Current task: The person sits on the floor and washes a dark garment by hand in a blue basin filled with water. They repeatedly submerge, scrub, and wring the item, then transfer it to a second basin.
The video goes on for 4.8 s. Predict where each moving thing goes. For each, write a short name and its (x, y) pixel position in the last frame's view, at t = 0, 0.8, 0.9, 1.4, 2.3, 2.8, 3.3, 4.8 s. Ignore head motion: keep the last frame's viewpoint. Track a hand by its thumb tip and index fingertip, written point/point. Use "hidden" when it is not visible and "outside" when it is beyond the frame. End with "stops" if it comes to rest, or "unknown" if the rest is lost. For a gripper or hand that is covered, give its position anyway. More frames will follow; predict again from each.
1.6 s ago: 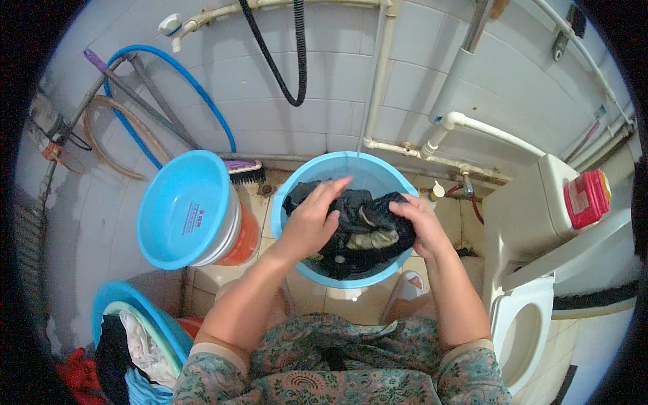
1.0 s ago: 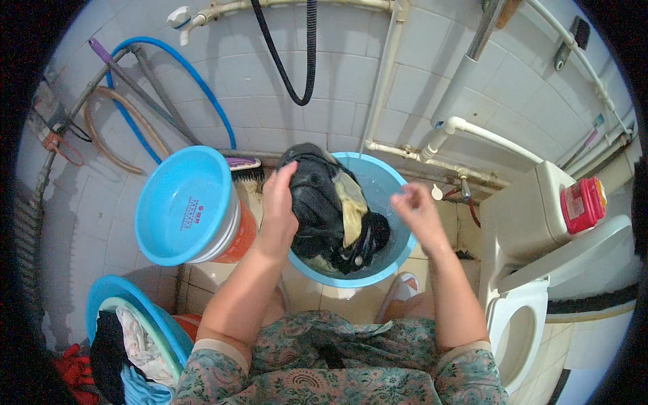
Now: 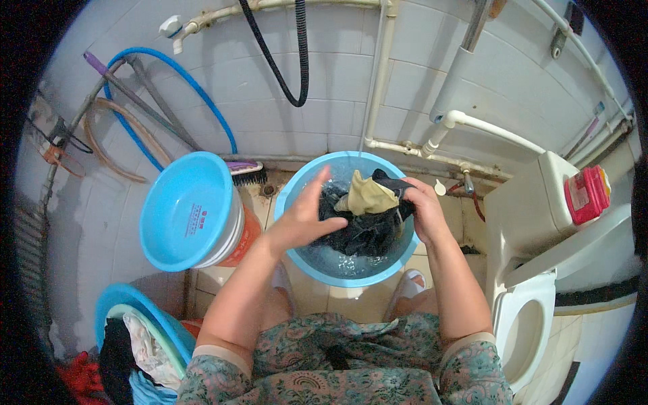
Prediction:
dark trousers with beige pocket lining: (362, 215) (340, 216) (337, 216) (352, 218) (366, 222) (347, 216) (344, 224) (356, 214)
left hand: (338, 217)/(324, 170) (291, 163)/(320, 163) (287, 167)/(316, 167) (338, 222)/(357, 195) (344, 201)/(341, 189) (326, 182)/(345, 176) (331, 183)/(334, 179) (325, 190)/(328, 179)
right hand: (402, 193)/(391, 186) (395, 207)/(394, 190) (390, 208)/(387, 196) (372, 211)/(375, 205) (408, 172)/(400, 175) (373, 202)/(381, 180) (372, 213)/(377, 212) (424, 179)/(425, 182)

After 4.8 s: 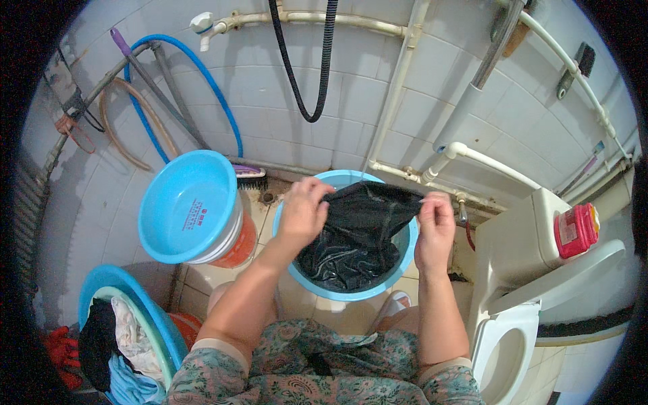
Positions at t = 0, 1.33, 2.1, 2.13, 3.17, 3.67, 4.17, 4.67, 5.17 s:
dark trousers with beige pocket lining: (354, 231) (344, 223) (341, 238) (343, 237) (341, 223) (344, 245) (339, 236) (350, 245) (353, 250)
left hand: (327, 205)/(331, 195) (328, 174)/(334, 165) (311, 197)/(307, 193) (312, 197)/(309, 192) (289, 167)/(308, 169) (347, 204)/(353, 208) (323, 188)/(327, 191) (344, 204)/(345, 197) (357, 237)/(365, 228)
right hand: (422, 205)/(422, 207) (368, 230)/(371, 220) (379, 236)/(380, 237) (385, 232)/(385, 233) (377, 228)/(381, 206) (366, 236)/(361, 226) (368, 236)/(372, 231) (391, 224)/(393, 218) (378, 228)/(379, 218)

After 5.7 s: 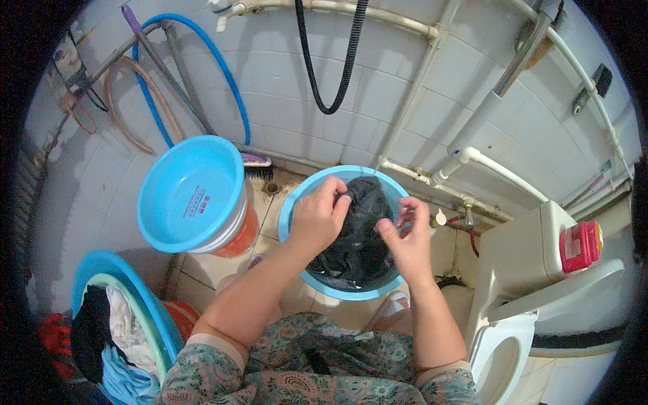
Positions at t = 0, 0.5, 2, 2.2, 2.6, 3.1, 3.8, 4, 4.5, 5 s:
dark trousers with beige pocket lining: (354, 233) (344, 215) (381, 232) (372, 234) (362, 211) (357, 233) (356, 231) (349, 235) (362, 221) (350, 233)
left hand: (350, 200)/(344, 193) (283, 153)/(288, 145) (367, 237)/(369, 221) (360, 231)/(369, 208) (318, 173)/(331, 162) (342, 192)/(355, 182) (327, 174)/(339, 174) (334, 180)/(348, 180) (332, 179)/(334, 173) (351, 267)/(354, 243)
right hand: (374, 225)/(395, 204) (397, 225)/(397, 210) (436, 207)/(421, 198) (411, 215)/(390, 209) (429, 205)/(413, 204) (375, 222)/(377, 211) (407, 212)/(411, 204) (360, 236)/(361, 225) (420, 210)/(427, 196) (358, 274)/(363, 232)

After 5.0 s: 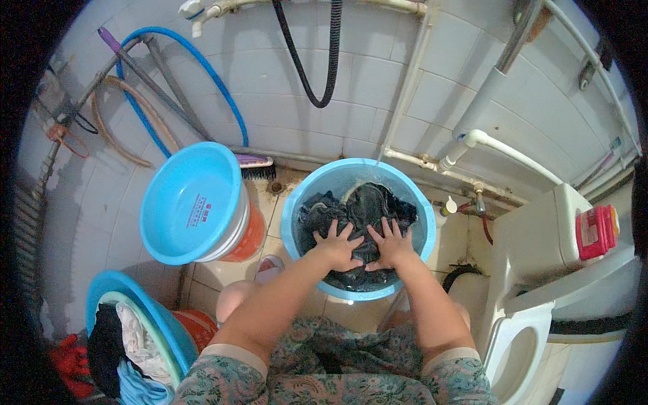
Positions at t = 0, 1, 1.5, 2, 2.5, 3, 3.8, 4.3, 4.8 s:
dark trousers with beige pocket lining: (357, 228) (359, 236) (351, 239) (362, 235) (366, 236) (373, 244) (385, 239) (389, 246) (381, 231)
left hand: (360, 264)/(362, 238) (329, 208)/(320, 187) (345, 221)/(344, 209) (333, 239)/(326, 224) (351, 227)/(338, 220) (370, 233)/(362, 220) (363, 255)/(369, 234) (366, 240)/(362, 207) (351, 193)/(358, 192)
right hand: (369, 270)/(371, 225) (369, 257)/(370, 239) (359, 266)/(365, 241) (429, 86)/(419, 31) unknown

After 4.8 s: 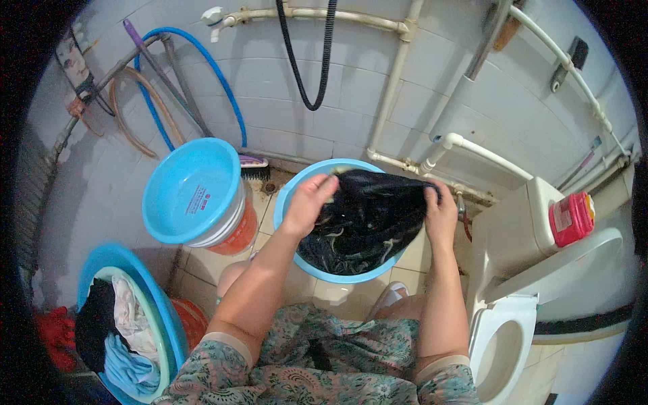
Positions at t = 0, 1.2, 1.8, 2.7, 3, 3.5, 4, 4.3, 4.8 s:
dark trousers with beige pocket lining: (362, 218) (346, 225) stops
left hand: (336, 181)/(342, 182) (336, 199)/(334, 193) (341, 213)/(339, 207) (342, 211)/(349, 212) (339, 209)/(344, 206) (342, 213)/(345, 209) (342, 212)/(344, 210) (344, 216)/(343, 211) (346, 219)/(343, 213)
right hand: (429, 190)/(430, 181) (353, 219)/(352, 223) (351, 218)/(349, 224) (353, 212)/(349, 212) (354, 213)/(352, 208) (352, 211)/(354, 209) (351, 215)/(358, 211) (350, 216)/(357, 210) (351, 223)/(358, 212)

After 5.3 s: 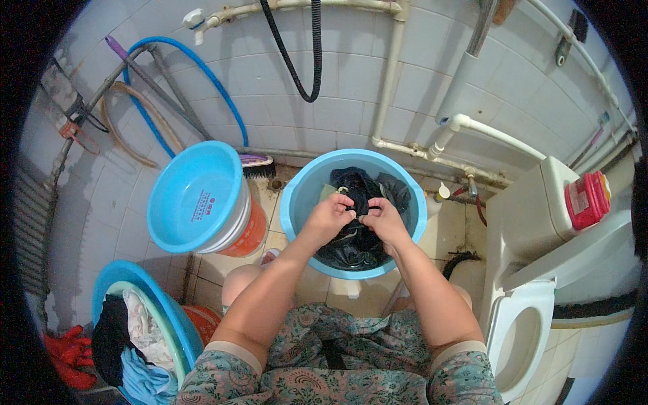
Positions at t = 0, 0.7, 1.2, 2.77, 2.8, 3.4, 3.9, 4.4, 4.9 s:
left hand: (353, 215)/(349, 204) (349, 201)/(347, 196) (365, 217)/(361, 192) (331, 207)/(314, 184) (329, 208)/(314, 184) (339, 211)/(336, 186) (340, 199)/(331, 191) (351, 223)/(364, 201) (364, 241)/(370, 232)
right hand: (359, 219)/(366, 205) (360, 206)/(363, 193) (381, 195)/(380, 184) (399, 198)/(415, 181) (399, 198)/(413, 183) (396, 198)/(402, 189) (381, 211)/(404, 191) (371, 208)/(367, 210) (366, 209)/(361, 213)

